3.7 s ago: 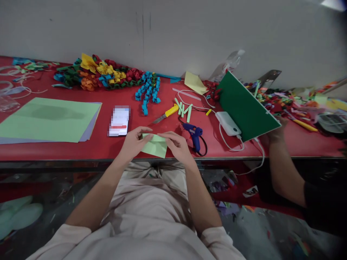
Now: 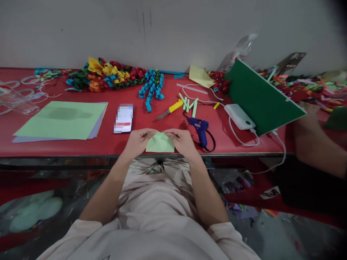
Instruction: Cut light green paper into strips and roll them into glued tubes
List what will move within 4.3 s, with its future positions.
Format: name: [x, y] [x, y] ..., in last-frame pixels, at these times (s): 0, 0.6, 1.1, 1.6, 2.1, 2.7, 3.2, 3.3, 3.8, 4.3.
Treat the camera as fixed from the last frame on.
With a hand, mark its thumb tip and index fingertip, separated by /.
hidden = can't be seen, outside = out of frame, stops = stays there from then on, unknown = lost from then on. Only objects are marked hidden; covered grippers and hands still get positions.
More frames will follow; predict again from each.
small light green paper folded into a strip: [160, 143] [163, 134] [160, 130] [159, 132] [160, 133] [160, 137] [161, 137] [160, 138] [160, 136] [160, 139]
left hand: [156, 132]/[158, 133] [159, 141]/[160, 139] [154, 132]/[154, 132] [157, 131]/[154, 123] [155, 132]/[156, 127] [155, 136]/[158, 134] [159, 136]/[158, 134] [159, 135]/[159, 135] [159, 138]/[159, 133] [156, 135]/[158, 134]
right hand: [166, 133]/[161, 134] [168, 131]/[167, 130] [167, 134]/[164, 138] [166, 134]/[166, 124] [163, 134]/[164, 131] [168, 136]/[163, 135] stops

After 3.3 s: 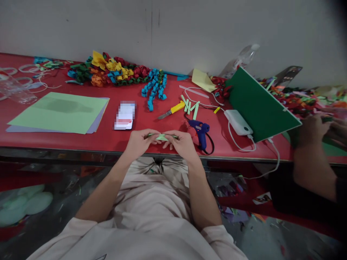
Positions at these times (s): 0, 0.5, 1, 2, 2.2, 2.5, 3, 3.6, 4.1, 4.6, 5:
blue hot glue gun: [200, 128] [200, 128] [200, 128] [200, 128] [200, 128] [200, 128] [200, 128] [200, 128] [200, 128] [200, 128] [178, 139]
left hand: [160, 135]/[160, 134] [160, 137]/[160, 132] [157, 134]/[159, 133] [163, 143]/[164, 136] [163, 140]/[164, 138] [162, 136]/[159, 129] [160, 137]/[162, 135] [161, 136]/[160, 136] [155, 140]/[160, 138] [158, 134]/[159, 135] [156, 134]/[159, 134]
right hand: [165, 135]/[162, 135] [165, 135]/[162, 135] [168, 137]/[162, 133] [169, 132]/[164, 132] [166, 135]/[163, 133] [164, 138]/[163, 133] [167, 136]/[164, 134] [164, 136]/[162, 137] [175, 138]/[174, 139] [194, 133]/[196, 137] [175, 145]/[177, 149]

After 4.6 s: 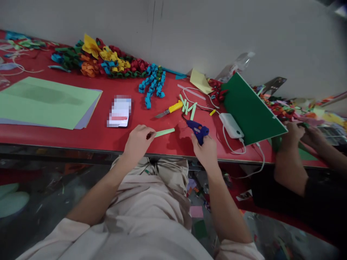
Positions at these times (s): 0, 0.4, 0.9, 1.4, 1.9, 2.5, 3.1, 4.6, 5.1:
blue hot glue gun: [198, 130] [178, 140] [175, 138] [186, 134] [197, 133] stops
left hand: [155, 133]/[156, 135] [153, 134]/[156, 134] [153, 134]/[155, 133] [152, 134]/[155, 134] [149, 143]/[157, 138] [150, 152]/[158, 140] [166, 148]/[169, 138] unknown
right hand: [192, 134]/[193, 138] [173, 146]/[175, 150] [172, 145]/[175, 151] [181, 141]/[185, 148] [192, 137]/[194, 138] [164, 146]/[160, 135] [174, 144]/[172, 135] stops

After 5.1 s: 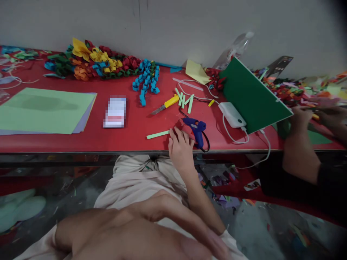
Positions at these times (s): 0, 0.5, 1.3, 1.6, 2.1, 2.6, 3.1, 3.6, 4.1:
small light green paper folded into a strip: [159, 134] [159, 134] [155, 141] [155, 138] [154, 135] [154, 138] [154, 142] [200, 87] hidden
left hand: outside/[203, 255] [163, 181]/[181, 162] [151, 138]/[150, 140] [145, 135]/[144, 134] unknown
right hand: [171, 139]/[170, 130] [170, 139]/[169, 130] [161, 142]/[160, 143] [165, 140]/[162, 141] [165, 140]/[163, 140] unknown

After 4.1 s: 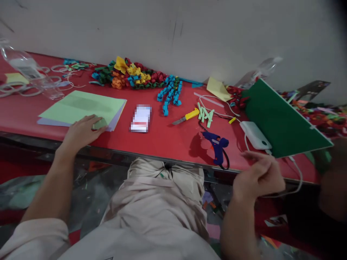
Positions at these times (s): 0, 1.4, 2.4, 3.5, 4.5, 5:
large light green paper sheet: [85, 108] [97, 93] [168, 155] [165, 156] [173, 154] [170, 165]
smartphone with lit screen: [141, 118] [141, 118] [141, 118] [141, 118] [141, 118] [139, 111]
left hand: [107, 127]/[101, 116] [90, 113]/[90, 107] [133, 165]/[142, 158] [133, 160]/[143, 157] [137, 130]/[133, 118] [145, 118]/[136, 103]
right hand: [269, 158]/[245, 151] [245, 168]/[250, 161] [202, 159]/[192, 151] [193, 162]/[190, 146] [198, 164]/[194, 152] [199, 166]/[196, 157]

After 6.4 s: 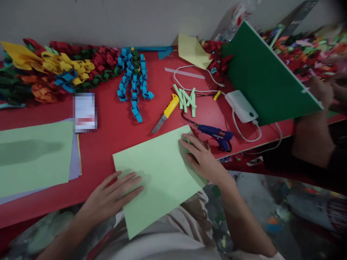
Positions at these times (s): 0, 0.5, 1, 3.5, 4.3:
large light green paper sheet: [158, 176] [162, 174] [165, 168] [164, 155] [161, 161]
left hand: [124, 191]/[143, 187] [130, 182]/[136, 167] [129, 176]/[133, 174] [128, 179]/[130, 167] [123, 178]/[127, 174]

